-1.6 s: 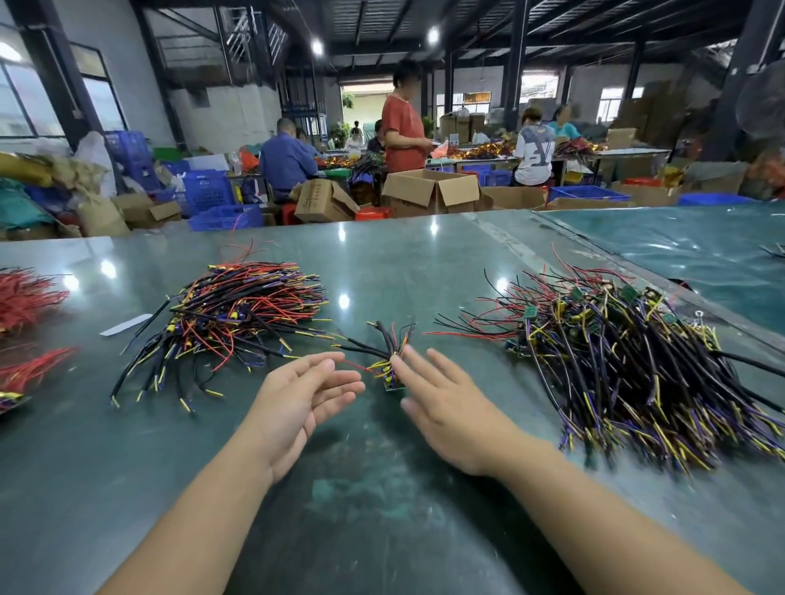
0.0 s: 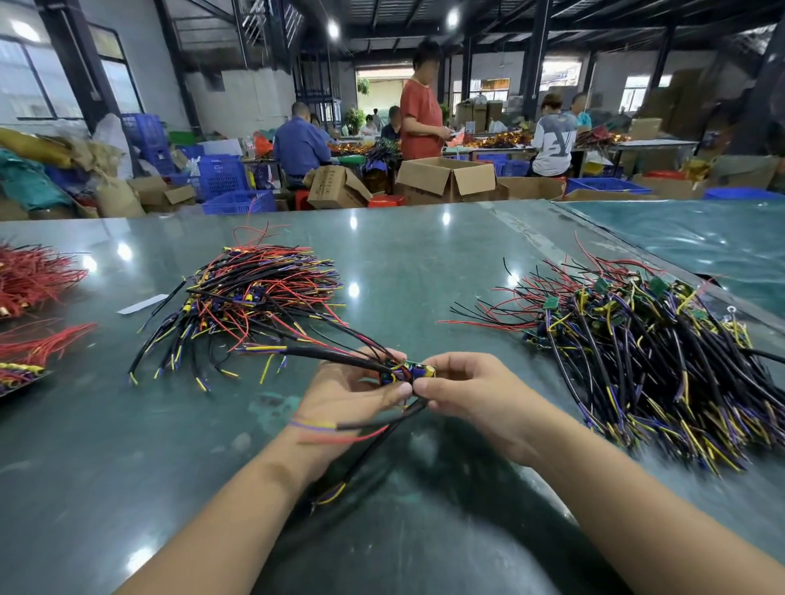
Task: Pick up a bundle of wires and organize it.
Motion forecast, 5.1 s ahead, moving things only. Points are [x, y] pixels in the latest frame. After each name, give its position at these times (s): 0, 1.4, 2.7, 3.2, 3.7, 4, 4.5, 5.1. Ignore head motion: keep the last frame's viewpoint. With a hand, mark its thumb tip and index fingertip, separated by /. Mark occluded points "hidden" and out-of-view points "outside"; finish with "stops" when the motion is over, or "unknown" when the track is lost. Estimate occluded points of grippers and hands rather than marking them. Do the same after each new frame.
bundle of wired circuit boards: [399, 373] [404, 394] [402, 396] [406, 391] [398, 377] [387, 389] [309, 363] [277, 382]
small circuit board with wires: hidden hidden hidden hidden hidden [434, 396] [454, 352] [431, 350]
left hand: [415, 389]/[408, 364] [402, 410]/[409, 383] [400, 411]/[409, 384] [396, 404]/[413, 379] [399, 389]/[404, 363] [394, 397]/[410, 376] [338, 357]/[311, 371] [379, 353]/[395, 348]
right hand: [411, 387]/[410, 380] [424, 404]/[415, 397] [427, 402]/[419, 397] [433, 398]/[418, 392] [424, 382]/[413, 376] [439, 394]/[421, 389] [455, 339]/[448, 339] [435, 353]/[442, 341]

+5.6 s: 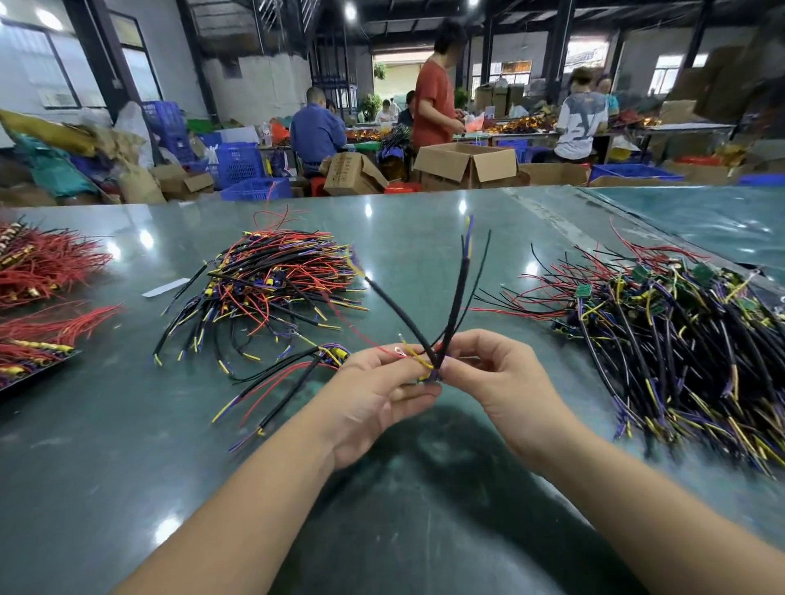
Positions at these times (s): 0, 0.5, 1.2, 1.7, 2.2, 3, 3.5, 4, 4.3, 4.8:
small circuit board with wires: [439, 366] [439, 369] [447, 367] [447, 371] [446, 368] [462, 352] [516, 320] [474, 344] [445, 369] [444, 348]
small circuit board with wires: [424, 368] [425, 371] [432, 371] [431, 374] [429, 374] [415, 365] [354, 342] [361, 332] stops
left hand: [434, 368]/[446, 362] [438, 381]/[441, 362] [455, 392]/[454, 366] [438, 380]/[454, 367] [442, 382]/[448, 369] [422, 361]/[427, 354] [346, 326]/[347, 326] [316, 301]/[288, 282] [441, 357]/[444, 358] [414, 334]/[437, 336]
right hand: [433, 364]/[430, 353] [435, 366]/[430, 366] [447, 364]/[440, 365] [452, 371]/[442, 375] [443, 372]/[431, 373] [466, 347]/[460, 347] [516, 306]/[519, 315] [473, 337]/[447, 328] [436, 368]/[431, 356] [447, 358]/[451, 352]

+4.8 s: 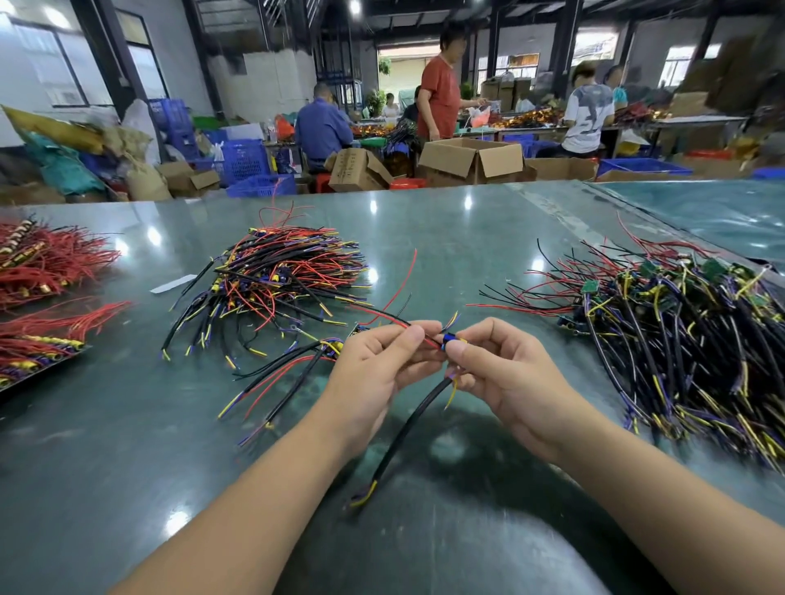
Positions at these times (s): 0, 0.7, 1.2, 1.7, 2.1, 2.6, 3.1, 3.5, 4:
small circuit board with wires: [449, 343] [444, 360] [446, 370] [442, 361] [424, 353] [404, 345] [397, 364] [397, 348] [393, 360]
left hand: [419, 330]/[442, 332] [350, 307]/[359, 296] [341, 299]/[354, 303] [435, 350]/[444, 341] [428, 351]/[424, 342] [398, 338]/[415, 339] [395, 357]/[419, 359] [424, 354]/[429, 347] [417, 365]/[408, 352]
right hand: [452, 354]/[456, 347] [444, 373]/[448, 362] [444, 386]/[454, 370] [436, 369]/[436, 356] [427, 379]/[433, 369] [445, 359]/[448, 343] [446, 367]/[446, 352] [440, 350]/[444, 373] [444, 350]/[443, 358]

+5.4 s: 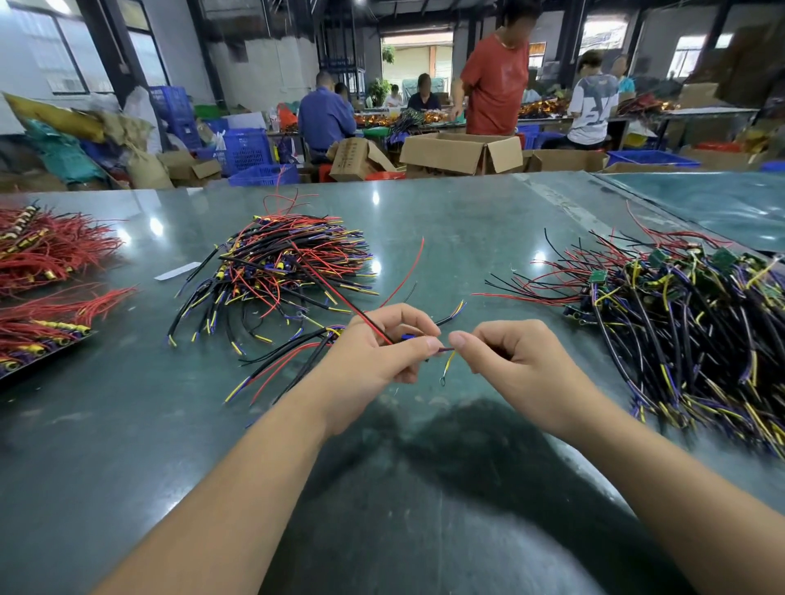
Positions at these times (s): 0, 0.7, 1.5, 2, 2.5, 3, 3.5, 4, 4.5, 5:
small circuit board with wires: [415, 343] [414, 336] [417, 348] [422, 349] [423, 335] [430, 346] [426, 342] [419, 338] [433, 331] [429, 328]
left hand: [441, 345]/[439, 340] [446, 334]/[449, 326] [436, 336]/[447, 334] [437, 337]/[443, 331] [445, 332]/[452, 314] [438, 326]/[452, 356] [436, 319]/[450, 349] [432, 325]/[445, 355] [438, 322]/[455, 336] [434, 319]/[451, 329]
right hand: [450, 335]/[495, 370] [454, 332]/[476, 372] [451, 348]/[448, 371] [448, 336]/[455, 371] [466, 322]/[470, 365] [455, 335]/[467, 366] [454, 338]/[458, 363] [450, 338]/[446, 337] [458, 327]/[461, 338] [459, 328]/[460, 344]

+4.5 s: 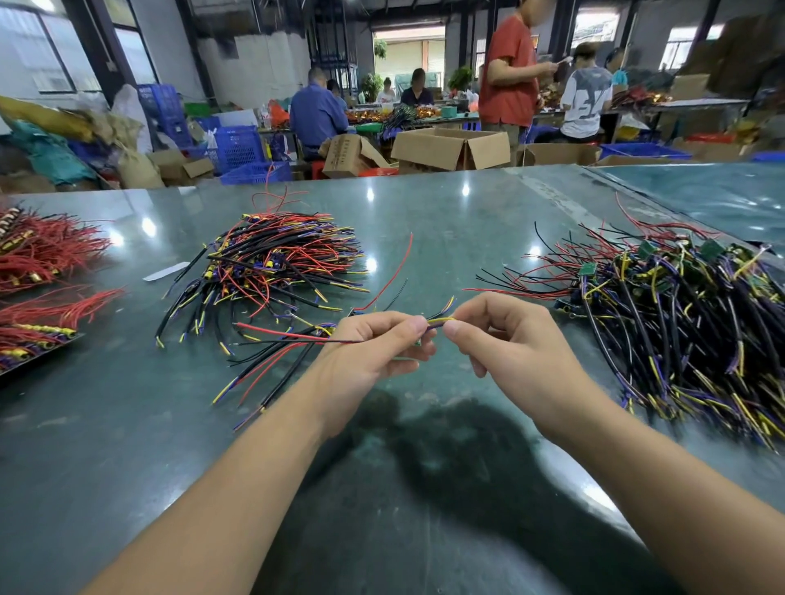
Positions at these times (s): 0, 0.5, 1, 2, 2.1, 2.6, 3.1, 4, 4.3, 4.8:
small circuit board with wires: [420, 329] [415, 326] [417, 364] [407, 351] [403, 349] [388, 336] [380, 329] [436, 331] [449, 329] [422, 344]
left hand: [424, 320]/[442, 333] [420, 316]/[437, 327] [436, 345]/[443, 363] [423, 333]/[429, 343] [418, 332]/[425, 340] [392, 322]/[401, 330] [384, 313]/[393, 318] [372, 283]/[409, 328] [357, 278]/[385, 356] [292, 263]/[321, 337]
right hand: [445, 324]/[448, 336] [446, 325]/[447, 341] [451, 364]/[464, 365] [433, 354]/[439, 368] [430, 354]/[435, 371] [453, 342]/[474, 376] [446, 346]/[495, 362] [456, 330]/[465, 347] [471, 331]/[486, 355] [427, 358]/[458, 371]

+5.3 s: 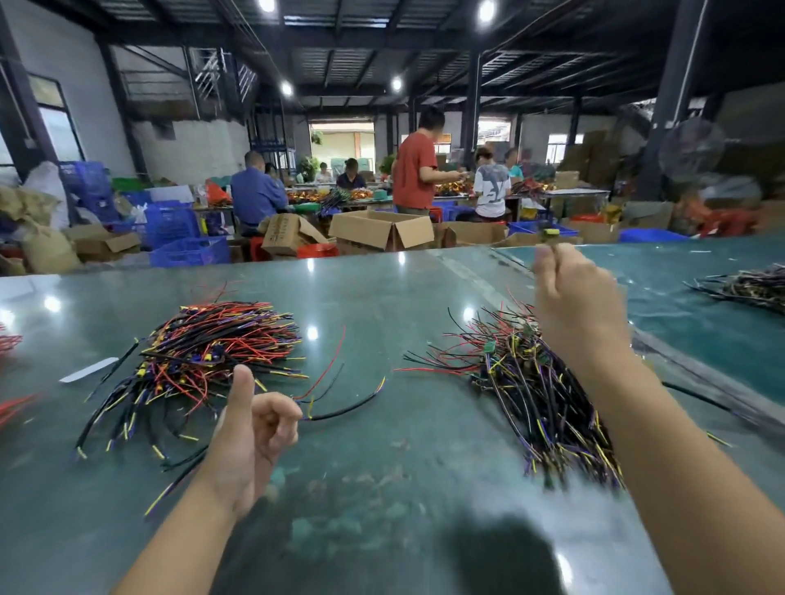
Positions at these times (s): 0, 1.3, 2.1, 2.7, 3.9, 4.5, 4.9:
small circuit board with wires: [305, 406] [301, 390] [347, 418] [350, 421] [357, 435] [341, 452] [338, 458]
left hand: [238, 369]/[292, 424] [302, 390]/[290, 383] [363, 412]/[369, 402] [362, 417]/[363, 407] [348, 404]/[348, 439] [270, 372]/[286, 419] [226, 374]/[274, 409]
right hand: [543, 242]/[537, 272] [375, 427]/[371, 424] [378, 407]/[364, 396] [369, 413]/[367, 410] [361, 429]/[363, 432] [352, 448]/[350, 448] [348, 457]/[346, 455]

